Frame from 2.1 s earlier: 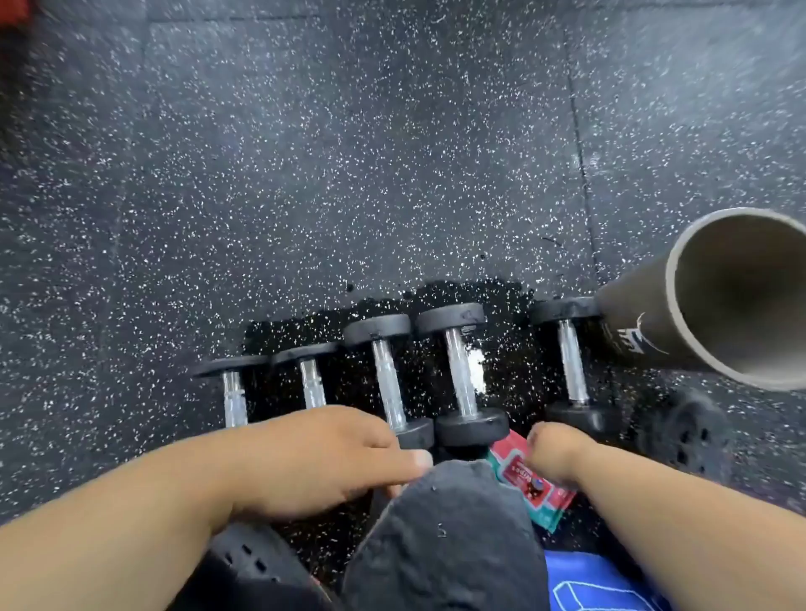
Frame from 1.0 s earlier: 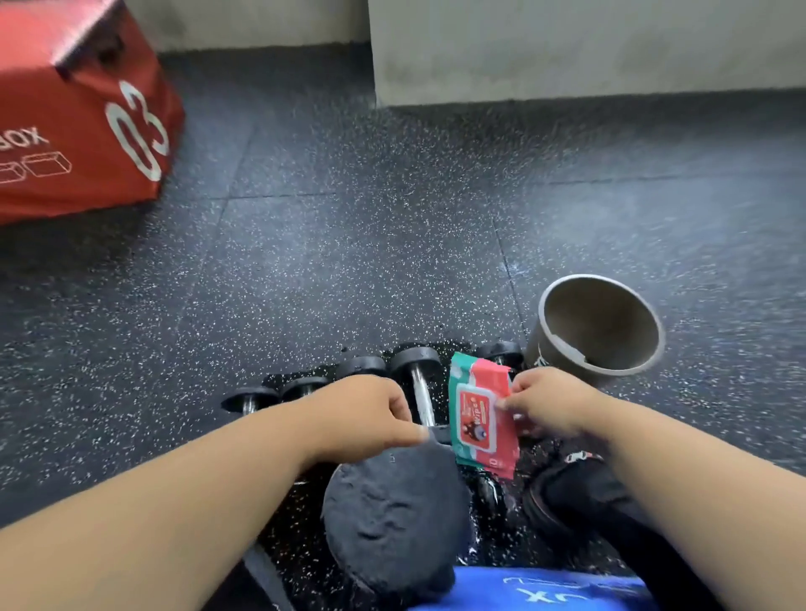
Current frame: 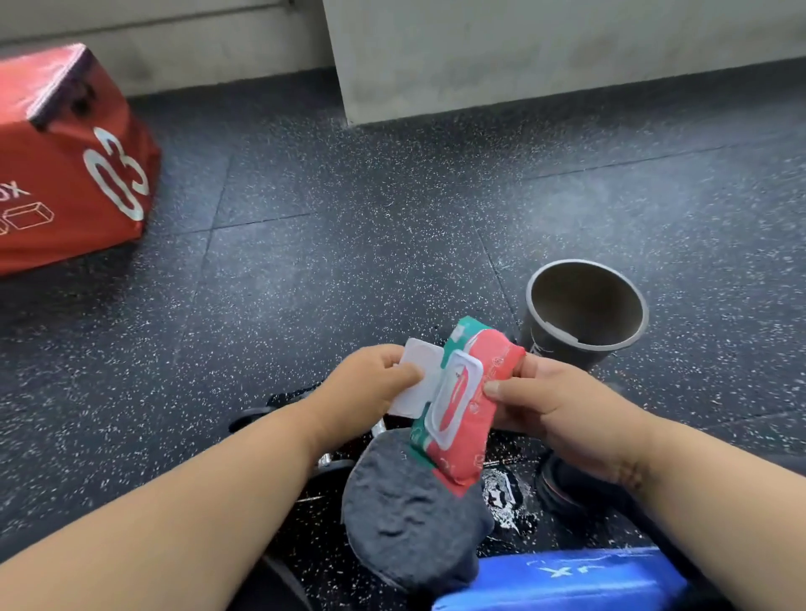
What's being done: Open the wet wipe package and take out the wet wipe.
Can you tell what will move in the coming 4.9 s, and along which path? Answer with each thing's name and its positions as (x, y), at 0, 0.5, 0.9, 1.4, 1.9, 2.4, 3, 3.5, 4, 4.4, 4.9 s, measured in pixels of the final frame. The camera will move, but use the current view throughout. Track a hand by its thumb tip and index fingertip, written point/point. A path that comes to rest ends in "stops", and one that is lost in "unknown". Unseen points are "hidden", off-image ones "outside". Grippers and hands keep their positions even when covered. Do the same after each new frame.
red and teal wet wipe package: (462, 401) (462, 386) (467, 385) (464, 391) (480, 378) (470, 372) (462, 378) (461, 387) (467, 392) (467, 394) (461, 397)
left hand: (424, 374)/(428, 381) (414, 365)/(405, 326) (448, 378)/(455, 350) (454, 375)/(451, 358) (463, 392)/(451, 393) (449, 378)/(443, 382) (439, 382)/(438, 393) (435, 383)/(430, 395) (441, 391)/(434, 400) (455, 384)/(444, 397) (444, 363)/(446, 374)
right hand: (484, 391)/(464, 376) (482, 372)/(483, 369) (484, 371)/(482, 365) (480, 374)/(473, 366) (499, 357)/(511, 360) (486, 356)/(490, 358) (473, 373)/(473, 366) (477, 369)/(479, 371) (469, 368)/(463, 360) (472, 371)/(464, 361) (471, 374)/(462, 368)

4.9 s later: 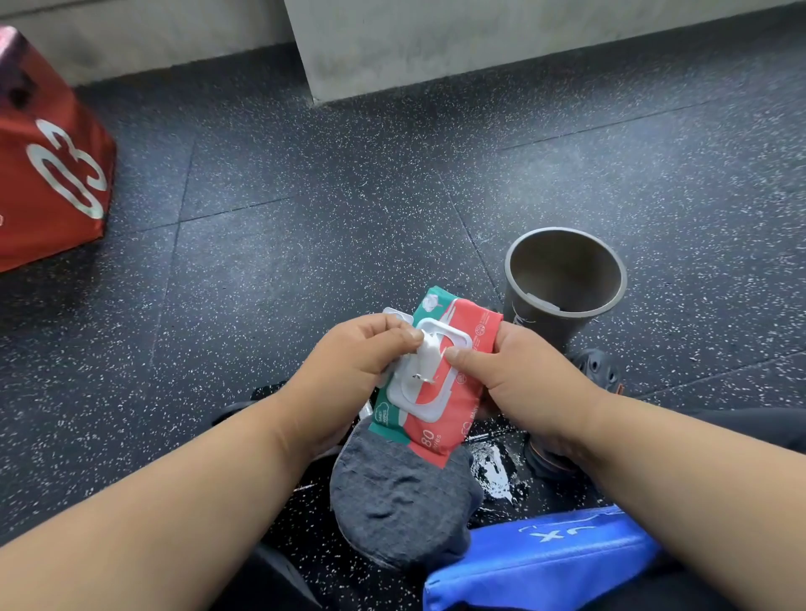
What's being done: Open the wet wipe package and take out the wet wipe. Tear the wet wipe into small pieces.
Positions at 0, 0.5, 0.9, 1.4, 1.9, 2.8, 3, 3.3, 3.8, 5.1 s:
red and teal wet wipe package: (437, 374) (441, 369) (439, 377) (433, 381) (459, 364) (496, 378) (507, 425) (489, 456) stops
white wet wipe: (426, 355) (377, 333) (387, 347) (382, 347) (378, 377) (401, 395) (398, 395) (400, 398) (412, 385) (454, 364)
left hand: (417, 341)/(419, 352) (357, 307)/(378, 313) (418, 366)/(403, 321) (436, 358)/(388, 339) (422, 328)/(407, 339) (399, 366)/(431, 350) (394, 383)/(429, 363) (381, 398)/(423, 363) (387, 395)/(422, 358) (455, 352)/(434, 350)
right hand: (447, 351)/(439, 345) (454, 354)/(446, 348) (453, 358)/(443, 350) (439, 368)/(430, 356) (464, 349)/(458, 340) (503, 360)/(491, 361) (507, 406)/(509, 415) (501, 433)/(511, 441) (452, 374)/(442, 366) (472, 367)/(475, 385)

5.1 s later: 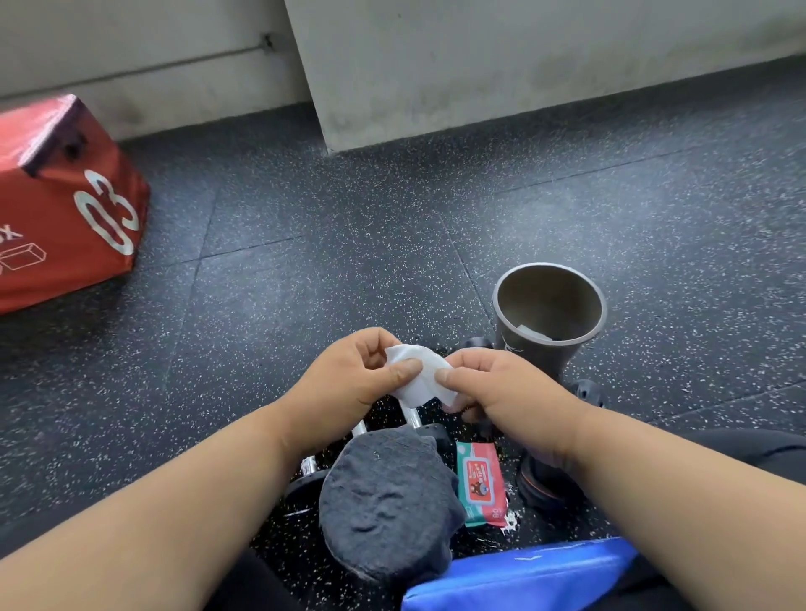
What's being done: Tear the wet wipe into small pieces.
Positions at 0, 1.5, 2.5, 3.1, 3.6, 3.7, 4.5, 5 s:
white wet wipe: (422, 375) (426, 368) (422, 371) (420, 372) (439, 365) (441, 365) (422, 371) (418, 372)
left hand: (421, 365)/(404, 363) (397, 366)/(408, 341) (419, 375)/(425, 334) (404, 348)/(392, 327) (403, 349)/(412, 348) (401, 351)/(414, 348) (409, 360)/(413, 356) (412, 363)/(421, 361)
right hand: (438, 379)/(440, 395) (440, 353)/(442, 359) (425, 374)/(419, 341) (434, 347)/(411, 356) (466, 330)/(433, 330) (467, 330)/(435, 331) (446, 338)/(455, 330) (417, 381)/(423, 374)

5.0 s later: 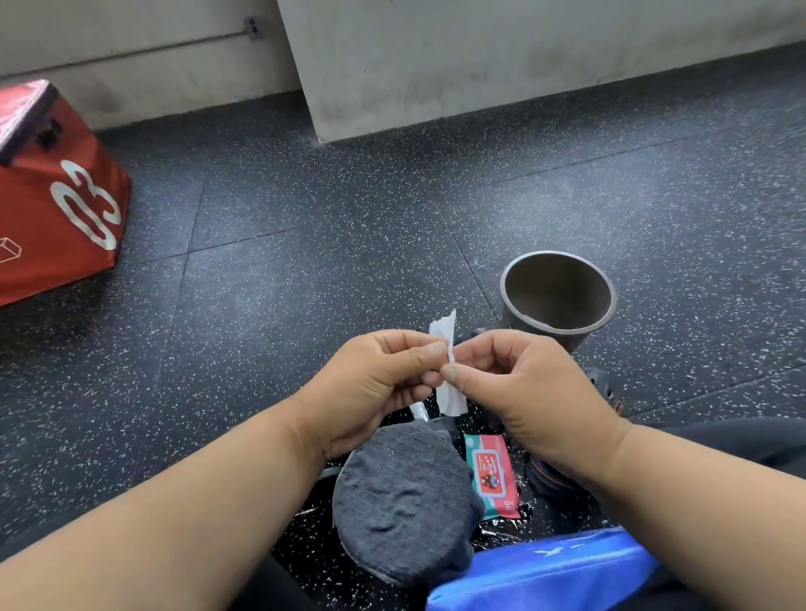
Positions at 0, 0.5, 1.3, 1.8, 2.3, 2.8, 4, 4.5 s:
white wet wipe: (448, 363) (446, 366) (451, 376) (445, 388) (450, 362) (451, 347) (438, 384) (427, 379)
left hand: (444, 353)/(450, 352) (446, 364)/(443, 348) (454, 378)/(440, 363) (452, 378)/(435, 362) (413, 362)/(415, 337) (376, 342)/(402, 325) (397, 362)/(401, 338) (388, 350)/(392, 327)
right hand: (447, 372)/(453, 365) (453, 373)/(445, 364) (450, 365)/(453, 376) (455, 371)/(460, 377) (486, 350)/(458, 350) (522, 341)/(500, 320) (450, 351)/(457, 362) (433, 365)/(443, 372)

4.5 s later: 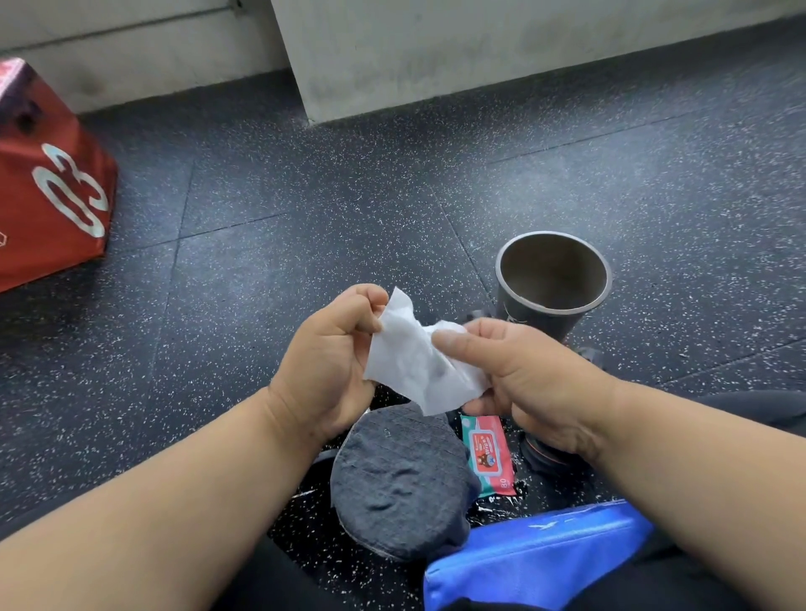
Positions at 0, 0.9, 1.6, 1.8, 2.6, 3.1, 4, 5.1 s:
white wet wipe: (422, 358) (433, 315) (512, 294) (524, 286) (456, 329) (428, 374) (435, 324) (427, 333)
small white wet wipe piece: hidden hidden (345, 327) (345, 345) (371, 380) (356, 411) (359, 380) (361, 381)
left hand: (382, 329)/(385, 306) (322, 304)/(314, 292) (312, 310)/(304, 296) (337, 323)/(343, 305) (409, 307)/(425, 307) (417, 334)/(422, 327) (391, 321)/(401, 316) (379, 316)/(404, 309)
right hand: (428, 343)/(438, 350) (513, 303)/(485, 283) (535, 273)/(526, 255) (540, 268)/(519, 253) (497, 295)/(442, 320) (451, 326)/(419, 366) (477, 306)/(469, 305) (474, 315)/(460, 299)

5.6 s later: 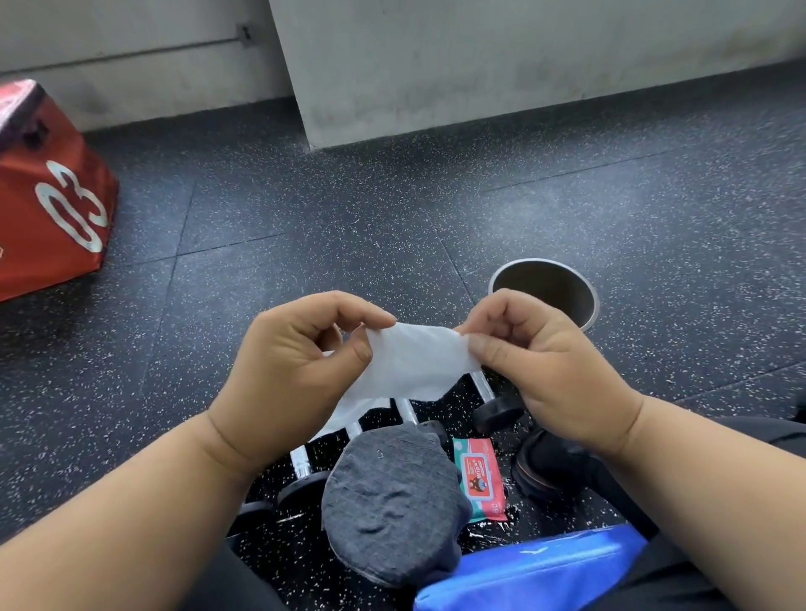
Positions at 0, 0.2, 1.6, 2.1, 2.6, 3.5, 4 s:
white wet wipe: (418, 359) (426, 349) (426, 366) (434, 367) (436, 368) (434, 351) (434, 360)
small white wet wipe piece: (346, 411) (357, 402) (363, 413) (365, 414) (361, 419) (360, 448) (372, 440)
left hand: (367, 335)/(393, 323) (372, 336)/(392, 322) (374, 345)/(395, 337) (382, 357)/(405, 348) (387, 361)/(409, 344) (400, 388)/(430, 398) (412, 371)/(430, 371)
right hand: (466, 341)/(467, 340) (475, 322)/(479, 326) (476, 311)/(429, 334) (460, 337)/(433, 348) (465, 318)/(445, 342) (460, 342)/(448, 330) (468, 326)/(471, 338)

